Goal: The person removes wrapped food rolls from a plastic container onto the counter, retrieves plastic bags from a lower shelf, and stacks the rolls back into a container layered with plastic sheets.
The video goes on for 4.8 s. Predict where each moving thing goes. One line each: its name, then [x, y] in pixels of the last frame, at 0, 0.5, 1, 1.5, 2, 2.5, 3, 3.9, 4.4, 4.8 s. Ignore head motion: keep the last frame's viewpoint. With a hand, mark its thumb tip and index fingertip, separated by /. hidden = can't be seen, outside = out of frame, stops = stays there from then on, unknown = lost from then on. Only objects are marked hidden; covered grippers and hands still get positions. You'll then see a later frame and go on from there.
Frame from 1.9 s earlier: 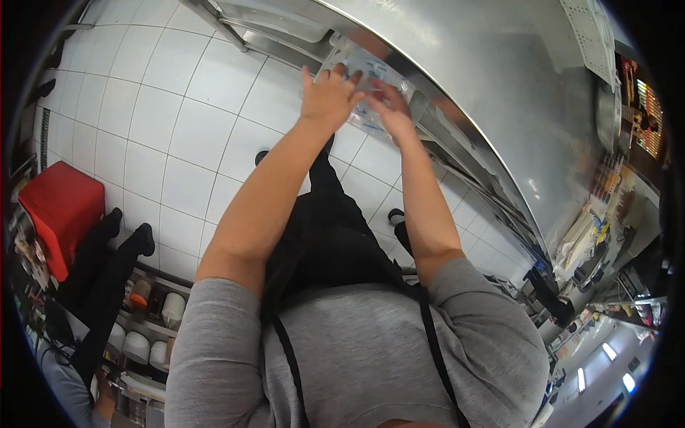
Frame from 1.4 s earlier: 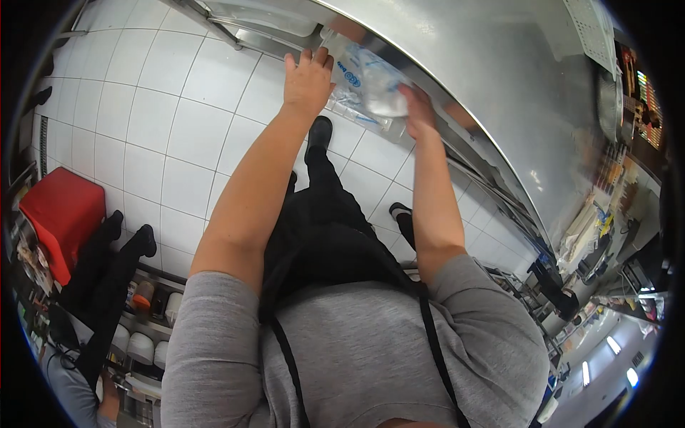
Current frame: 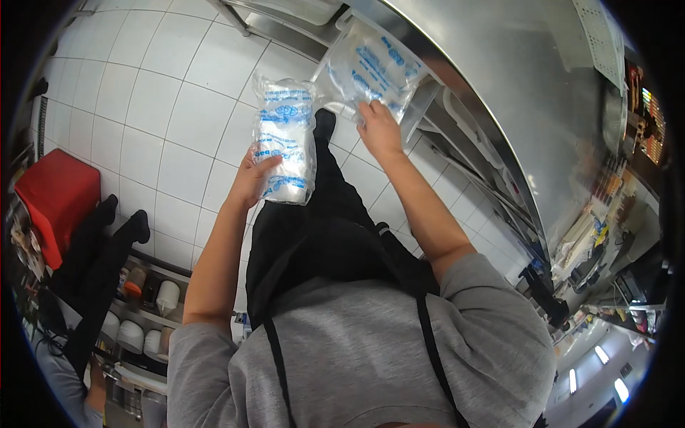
clear plastic storage bin: [371, 77] [371, 77] [371, 77] [371, 77] [371, 77] [371, 77] [371, 77] [397, 89] hidden hidden
blue-printed pack of white plastic bags: [286, 139] [268, 160] [264, 164] [263, 164] [264, 163] [265, 158] [269, 143] [237, 158] [341, 106] [573, 182]
blue-printed pack of clear plastic bags: [377, 70] [363, 82] [357, 97] [359, 92] [360, 90] [353, 91] [349, 117] hidden hidden hidden
left hand: [281, 157]/[274, 140] [260, 178]/[255, 160] [255, 182]/[252, 165] [256, 180]/[252, 163] [257, 179]/[253, 162] [258, 183]/[256, 162] [256, 177]/[259, 149] [234, 200]/[232, 166] [310, 177]/[342, 125] [558, 283]/[585, 237]
right hand: [362, 126]/[362, 108] [327, 119]/[351, 99] [392, 94]/[401, 89] [424, 96]/[449, 96] [385, 90]/[404, 66] [349, 94]/[342, 64] [361, 106]/[345, 94] [374, 95]/[365, 90] [385, 211]/[370, 187] [532, 317]/[540, 272]

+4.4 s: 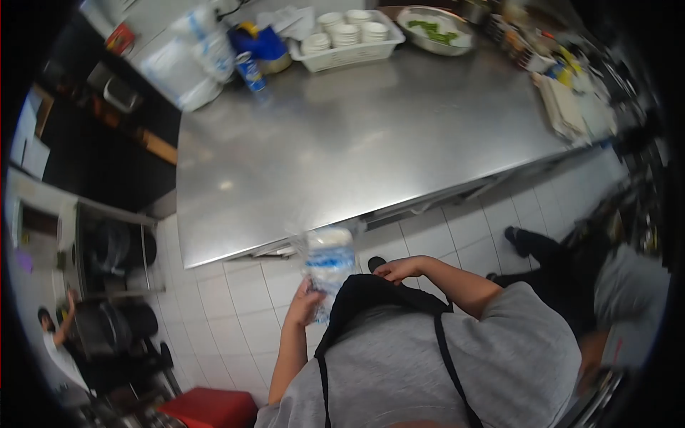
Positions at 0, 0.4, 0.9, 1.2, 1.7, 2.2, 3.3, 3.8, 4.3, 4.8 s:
blue-printed pack of white plastic bags: [329, 264] [405, 172] [537, 187] [546, 162] [593, 145] [605, 114] [562, 81] stops
left hand: [323, 299]/[322, 274] [420, 228]/[417, 186] [552, 164]/[553, 169] [552, 136]/[555, 146] [595, 93]/[598, 119] [619, 93]/[611, 101] [583, 75]/[582, 69] [590, 83]/[590, 71] [604, 86]/[606, 74] [601, 103]/[604, 103]
right hand: [378, 286]/[372, 283] [457, 249]/[440, 226] [584, 229]/[583, 224] [581, 198]/[582, 196] [627, 170]/[629, 170] [627, 116]/[628, 114] [595, 79]/[591, 75] [598, 124]/[590, 112] [602, 103]/[602, 100] [605, 116]/[604, 113]

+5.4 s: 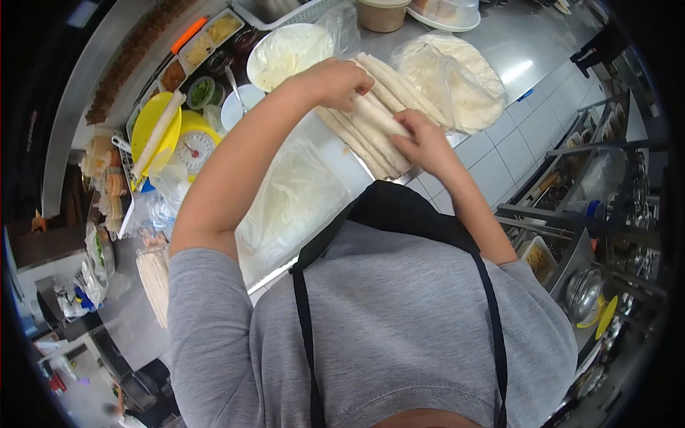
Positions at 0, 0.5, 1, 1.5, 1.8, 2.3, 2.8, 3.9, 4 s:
long wrapped food roll: [379, 116] [271, 210] [306, 230] [311, 228] stops
long wrapped food roll: hidden hidden hidden [361, 112] [359, 120] [321, 153] [282, 222] [303, 215] [303, 215]
left hand: [344, 102]/[355, 90] [225, 248]/[224, 232] [269, 259]/[269, 245] [278, 199]/[277, 179] [320, 108]/[331, 78] [269, 174]/[269, 158] [260, 251]/[254, 238] [299, 226]/[298, 210] [299, 226]/[298, 210]
right hand: [393, 143]/[397, 125] [288, 208]/[275, 195] [321, 214]/[317, 205] [347, 124]/[355, 99] [353, 125]/[356, 109] [366, 162]/[358, 142] [315, 200]/[302, 193] [363, 86]/[374, 67] [362, 81]/[376, 61]

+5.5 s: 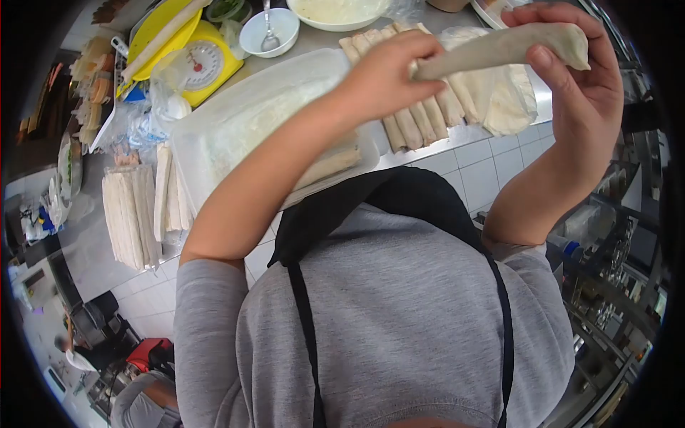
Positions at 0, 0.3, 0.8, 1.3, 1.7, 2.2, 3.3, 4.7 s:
long wrapped food roll: [498, 49] [297, 101] [290, 144] [301, 146] stops
long wrapped food roll: hidden hidden hidden hidden [421, 62] [455, 70] [286, 131] [293, 130]
left hand: [442, 92]/[444, 52] [243, 144]/[243, 121] [248, 174]/[257, 154] [251, 179]/[267, 148] [262, 164]/[268, 112] [377, 123]/[391, 65] [250, 160]/[254, 140] [316, 134]/[323, 103]
right hand: [528, 45]/[539, 5] [334, 104]/[321, 76] [322, 125]/[314, 125] [326, 110]/[312, 94] [402, 41]/[418, 31] [455, 60]/[460, 46] [315, 109]/[309, 107] [435, 29]/[443, 19]

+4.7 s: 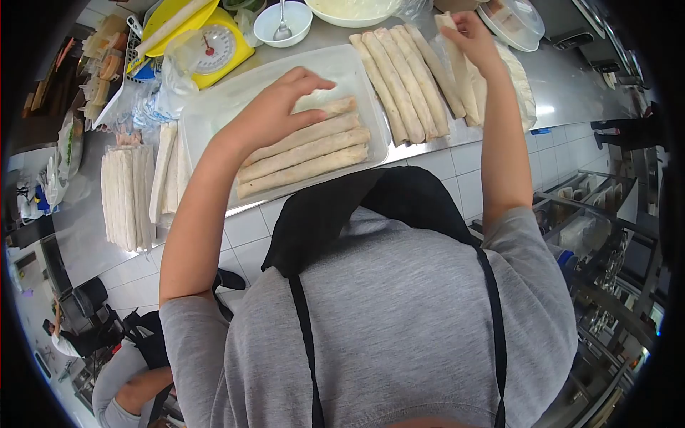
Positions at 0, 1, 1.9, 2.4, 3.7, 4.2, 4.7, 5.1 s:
long wrapped food roll: [459, 70] [279, 102] [294, 105] stops
long wrapped food roll: hidden hidden [439, 71] [446, 73] [279, 98] [286, 94] [294, 91] [293, 89]
left hand: [325, 116]/[332, 88] [248, 128]/[250, 109] [247, 118]/[264, 86] [288, 107]/[301, 71] [239, 124]/[242, 111] [251, 116]/[256, 101] [261, 107]/[270, 92] [255, 108]/[256, 82]
right hand: [442, 32]/[449, 23] [330, 85]/[317, 76] [414, 30]/[422, 23] [425, 35]/[431, 24] [320, 90]/[311, 78] [327, 80]/[319, 75] [339, 81]/[328, 74] [351, 53]/[345, 38]

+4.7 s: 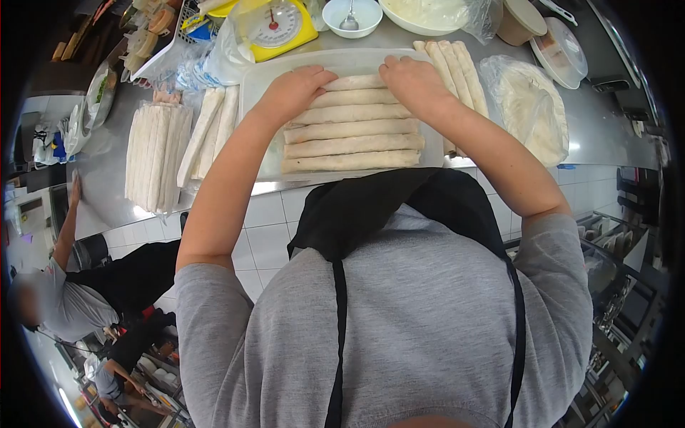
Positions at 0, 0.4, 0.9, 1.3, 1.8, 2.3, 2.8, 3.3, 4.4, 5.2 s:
translucent plastic sheet: [232, 45] [232, 45] [232, 45] [232, 45] [236, 25] [276, 87] [305, 109] [342, 68] [340, 112] [344, 124]
left hand: [322, 90]/[333, 78] [320, 89]/[326, 64] [371, 160]/[380, 110] [374, 143]/[382, 95] [238, 35]/[225, 22] [203, 72]/[173, 38] [279, 112]/[299, 57] [246, 64]/[256, 57] [284, 80]/[258, 32] [299, 142]/[299, 120]
right hand: [402, 82]/[393, 73] [426, 59]/[423, 44] [469, 92]/[468, 85] [474, 82]/[473, 75] [360, 59]/[351, 43] [342, 15]/outside [335, 69]/[333, 7] [419, 16]/[420, 7] [426, 84]/[391, 51] [343, 78]/[340, 73]

